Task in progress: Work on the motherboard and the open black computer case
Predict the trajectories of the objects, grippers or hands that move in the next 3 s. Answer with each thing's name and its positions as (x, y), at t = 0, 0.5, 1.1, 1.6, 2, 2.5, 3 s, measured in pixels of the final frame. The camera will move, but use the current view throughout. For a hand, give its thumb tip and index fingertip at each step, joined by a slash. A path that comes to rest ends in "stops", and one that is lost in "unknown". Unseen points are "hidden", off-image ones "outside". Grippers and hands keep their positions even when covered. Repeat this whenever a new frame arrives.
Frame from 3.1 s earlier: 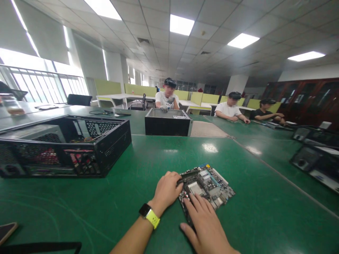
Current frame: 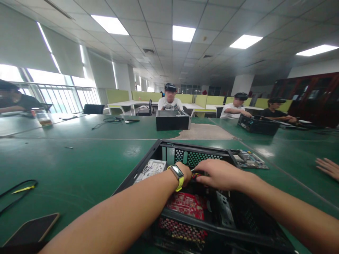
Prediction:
open black computer case: (199, 201) (138, 177) (81, 155) stops
left hand: (183, 188)/(187, 181) (224, 194)/(216, 189) (164, 234)/(157, 250) (156, 225)/(156, 223) (153, 225)/(140, 242) (147, 221)/(133, 237) (162, 240)/outside

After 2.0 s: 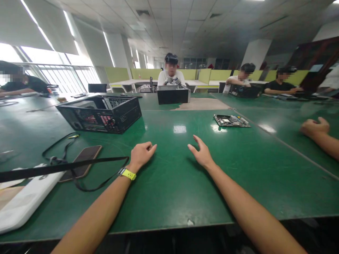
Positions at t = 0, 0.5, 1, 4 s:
left hand: (156, 146)/(150, 153) (153, 145)/(146, 150) (161, 149)/(153, 153) (174, 165)/(163, 175)
right hand: (190, 145)/(194, 135) (192, 142)/(193, 142) (195, 142)/(201, 150) (193, 137)/(195, 145)

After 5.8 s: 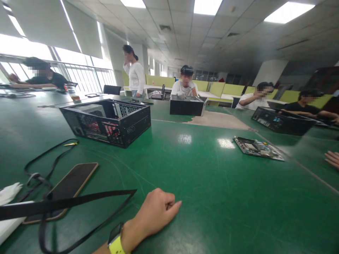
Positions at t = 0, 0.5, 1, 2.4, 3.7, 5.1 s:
left hand: (179, 203)/(166, 213) (180, 205)/(167, 215) (181, 207)/(168, 217) (176, 204)/(179, 182) (176, 204)/(178, 186) (176, 203)/(178, 186)

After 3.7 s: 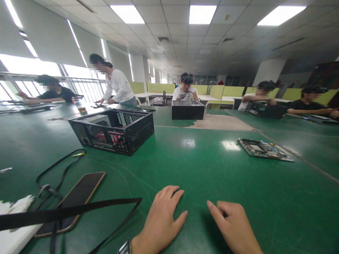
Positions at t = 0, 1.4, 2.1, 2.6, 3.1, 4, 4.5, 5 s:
left hand: (183, 213)/(185, 193) (183, 211)/(185, 194) (183, 211)/(186, 194) (181, 209)/(184, 193) (180, 209)/(186, 194) (182, 202)/(185, 201) (185, 204)/(188, 207) (184, 206)/(187, 210)

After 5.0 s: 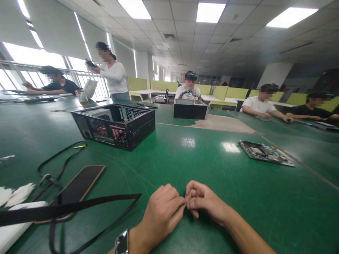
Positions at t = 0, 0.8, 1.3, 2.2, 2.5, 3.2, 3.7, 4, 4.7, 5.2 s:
left hand: (182, 203)/(185, 207) (183, 203)/(186, 206) (183, 203)/(185, 208) (182, 201)/(185, 204) (183, 200)/(186, 204) (182, 202)/(185, 206) (182, 202)/(185, 206) (186, 206)/(185, 208) (185, 205)/(190, 199) (183, 205)/(189, 206)
right hand: (190, 207)/(189, 196) (190, 206)/(189, 195) (190, 206)/(189, 196) (192, 202)/(192, 193) (191, 204)/(190, 193) (190, 206)/(190, 195) (199, 189)/(200, 181) (198, 199)/(197, 189) (198, 203)/(196, 192) (193, 206)/(192, 196)

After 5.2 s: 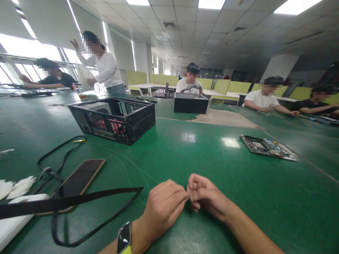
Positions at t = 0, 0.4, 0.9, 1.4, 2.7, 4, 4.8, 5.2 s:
left hand: (184, 199)/(190, 200) (183, 199)/(188, 200) (184, 199)/(189, 200) (185, 206)/(191, 201) (181, 197)/(183, 203) (182, 197)/(189, 194) (182, 189)/(178, 195) (180, 187)/(178, 195)
right hand: (194, 200)/(193, 190) (193, 199)/(192, 189) (198, 187)/(199, 179) (197, 191)/(197, 182) (192, 197)/(192, 188) (202, 193)/(201, 185) (185, 217)/(170, 206) (183, 216)/(173, 208)

